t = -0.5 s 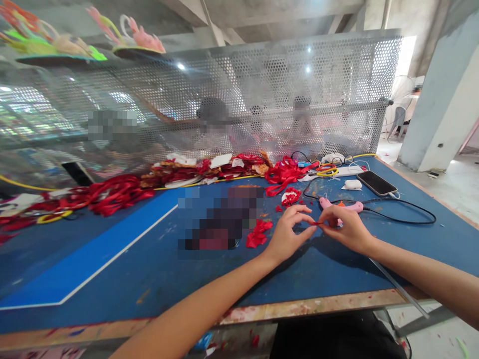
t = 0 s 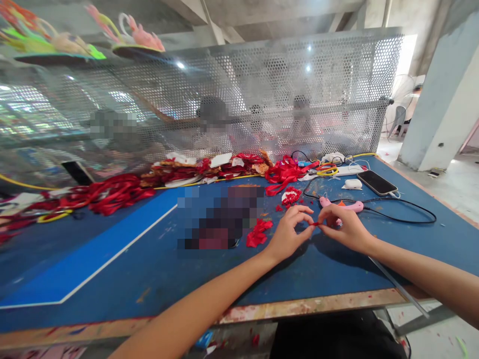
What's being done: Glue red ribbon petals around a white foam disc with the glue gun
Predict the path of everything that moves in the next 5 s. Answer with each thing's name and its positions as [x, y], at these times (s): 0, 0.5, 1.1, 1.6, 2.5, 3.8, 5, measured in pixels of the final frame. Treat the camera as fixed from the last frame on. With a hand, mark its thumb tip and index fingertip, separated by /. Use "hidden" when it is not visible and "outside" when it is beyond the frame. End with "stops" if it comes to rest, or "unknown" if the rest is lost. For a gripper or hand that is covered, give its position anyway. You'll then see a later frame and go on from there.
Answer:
left hand: [313, 226]/[313, 227] [311, 232]/[314, 232] [314, 237]/[314, 237] [313, 237]/[320, 229] [316, 240]/[325, 229] [311, 228]/[311, 230] [312, 233]/[313, 232]
right hand: [322, 227]/[320, 224] [326, 232]/[319, 230] [316, 238]/[318, 241] [313, 241]/[316, 245] [310, 255]/[304, 254] [312, 235]/[317, 229] [311, 232]/[319, 227]

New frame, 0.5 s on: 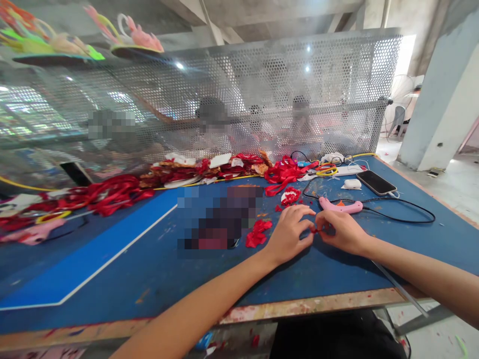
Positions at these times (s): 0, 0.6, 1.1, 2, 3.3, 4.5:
left hand: [310, 232]/[314, 232] [313, 237]/[313, 237] [312, 237]/[319, 229] [316, 240]/[324, 229] [310, 228]/[311, 230] [311, 233]/[312, 232]
right hand: [325, 232]/[318, 230] [315, 238]/[317, 242] [313, 241]/[316, 245] [310, 255]/[304, 254] [312, 235]/[316, 229] [311, 232]/[319, 227]

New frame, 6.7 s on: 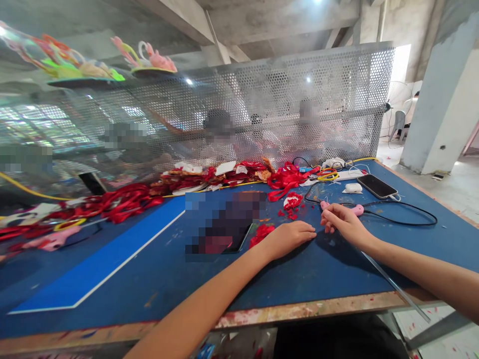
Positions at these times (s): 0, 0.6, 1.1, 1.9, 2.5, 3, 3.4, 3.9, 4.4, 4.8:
left hand: [309, 239]/[316, 237] [287, 210]/[298, 203] [288, 211]/[293, 211] [312, 232]/[315, 231] [314, 236]/[312, 235] [315, 249]/[311, 246] [315, 245]/[311, 244] [313, 232]/[319, 227] [315, 230]/[320, 230] [315, 230]/[319, 235]
right hand: [322, 212]/[323, 219] [321, 213]/[324, 222] [320, 214]/[325, 222] [314, 235]/[316, 236] [313, 239]/[318, 241] [313, 253]/[319, 252] [313, 250]/[318, 248] [317, 233]/[310, 237] [320, 230]/[316, 234] [322, 229]/[318, 233]

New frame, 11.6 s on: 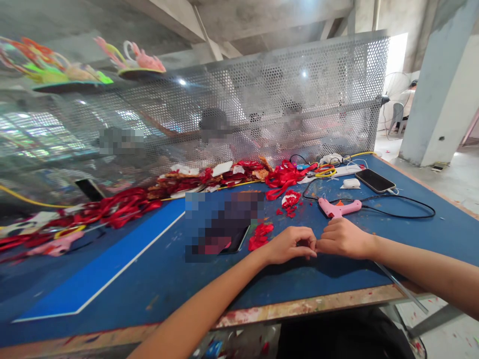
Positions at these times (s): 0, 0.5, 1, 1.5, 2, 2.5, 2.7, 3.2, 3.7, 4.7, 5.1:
left hand: [321, 256]/[311, 255] [321, 254]/[310, 254] [317, 238]/[313, 243] [322, 249]/[312, 252] [323, 254]/[313, 255] [317, 234]/[313, 237] [314, 226]/[314, 231] [320, 231]/[312, 233] [321, 249]/[311, 250] [319, 256]/[309, 251] [319, 247]/[310, 245]
right hand: [317, 246]/[322, 248] [319, 246]/[321, 246] [318, 237]/[319, 236] [319, 247]/[322, 246] [320, 250]/[322, 250] [317, 234]/[318, 237] [316, 228]/[317, 232] [317, 229]/[316, 235] [315, 245]/[320, 251] [314, 250]/[315, 249] [316, 241]/[317, 241]

